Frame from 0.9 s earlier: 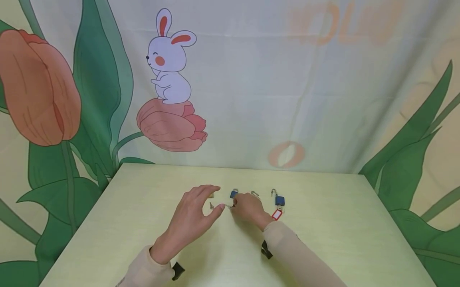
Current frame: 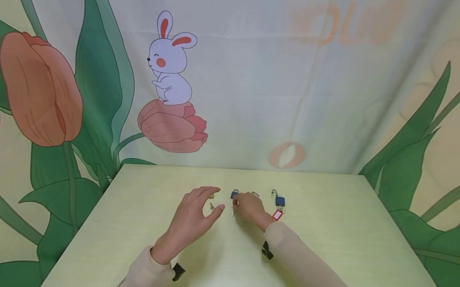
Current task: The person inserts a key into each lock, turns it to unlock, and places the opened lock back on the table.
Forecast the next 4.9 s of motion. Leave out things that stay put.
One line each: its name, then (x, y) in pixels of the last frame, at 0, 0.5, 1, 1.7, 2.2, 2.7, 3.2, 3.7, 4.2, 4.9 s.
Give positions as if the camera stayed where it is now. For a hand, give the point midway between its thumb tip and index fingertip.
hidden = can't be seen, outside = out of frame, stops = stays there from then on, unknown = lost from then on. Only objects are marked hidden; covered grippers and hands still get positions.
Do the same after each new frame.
bunch of small silver keys: (234, 210) (236, 203) (239, 195) (240, 186) (242, 185) (244, 190) (245, 194) (246, 193) (247, 198) (244, 198)
left hand: (218, 193) (218, 192) (219, 192) (224, 188) (234, 185) (238, 189) (238, 194) (236, 191) stops
right hand: (229, 200) (230, 193) (232, 186) (234, 179) (237, 177) (239, 181) (240, 186) (242, 185) (246, 184) (236, 197)

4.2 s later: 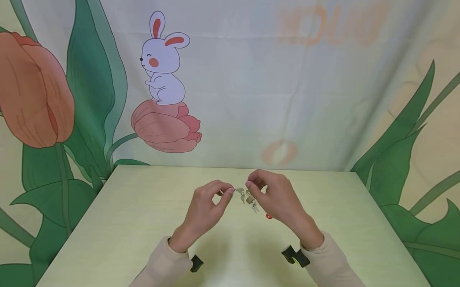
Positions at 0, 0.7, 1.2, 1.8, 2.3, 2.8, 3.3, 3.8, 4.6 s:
bunch of small silver keys: (242, 194) (238, 194) (238, 195) (245, 190) (252, 191) (256, 192) (259, 193) stops
left hand: (229, 186) (230, 187) (228, 186) (224, 180) (224, 174) (223, 173) (225, 179) (225, 185) (225, 189)
right hand: (240, 181) (231, 193) (233, 194) (240, 192) (247, 192) (251, 192) (253, 194) (256, 196) (256, 197)

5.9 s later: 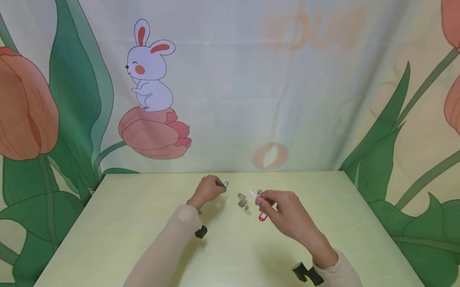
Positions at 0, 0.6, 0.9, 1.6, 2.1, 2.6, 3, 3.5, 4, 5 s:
small blue padlock: (224, 186) (228, 179) (230, 174) (227, 170) (219, 172) (219, 175) stops
bunch of small silver keys: (254, 195) (254, 193) (254, 192) (247, 188) (238, 188) (235, 189) stops
left hand: (219, 184) (225, 178) (227, 175) (226, 171) (221, 173) (222, 175) (221, 175) (222, 176) stops
right hand: (249, 198) (247, 196) (247, 193) (239, 189) (231, 189) stops

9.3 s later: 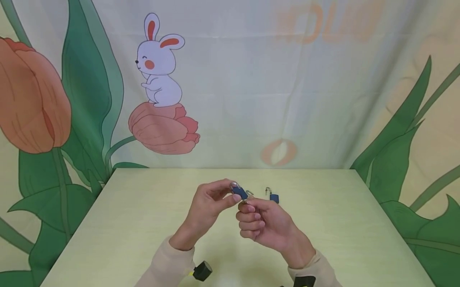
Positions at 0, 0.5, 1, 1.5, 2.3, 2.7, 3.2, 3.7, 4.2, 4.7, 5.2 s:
small blue padlock: (239, 191) (238, 194) (239, 193) (238, 192) (233, 184) (227, 181) (230, 183) (231, 183) (235, 190) (238, 200) (240, 199)
bunch of small silver keys: (245, 201) (245, 203) (245, 202) (246, 201) (243, 196) (240, 189) (241, 190) (241, 190) (246, 197) (248, 206) (247, 208)
left hand: (236, 188) (235, 191) (234, 191) (234, 190) (229, 182) (222, 178) (224, 180) (226, 181) (231, 186) (234, 195) (235, 195)
right hand: (242, 199) (240, 199) (241, 199) (243, 199) (240, 196) (235, 192) (235, 190) (237, 191) (240, 196) (242, 201) (239, 199)

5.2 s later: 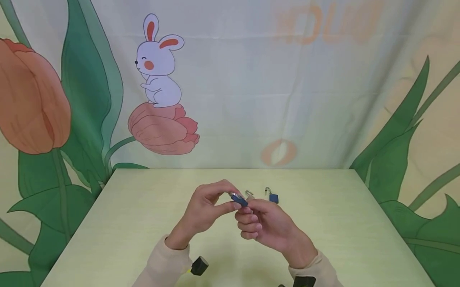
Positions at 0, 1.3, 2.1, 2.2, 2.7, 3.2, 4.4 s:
small blue padlock: (239, 199) (234, 191) (232, 190) (231, 191) (236, 198) (237, 199) (230, 190)
bunch of small silver keys: (247, 208) (240, 199) (238, 199) (236, 202) (233, 217) (237, 212) (229, 202)
left hand: (235, 195) (229, 187) (229, 187) (229, 187) (233, 195) (234, 195) (227, 188)
right hand: (238, 200) (235, 198) (230, 197) (232, 195) (238, 189) (234, 196) (239, 211)

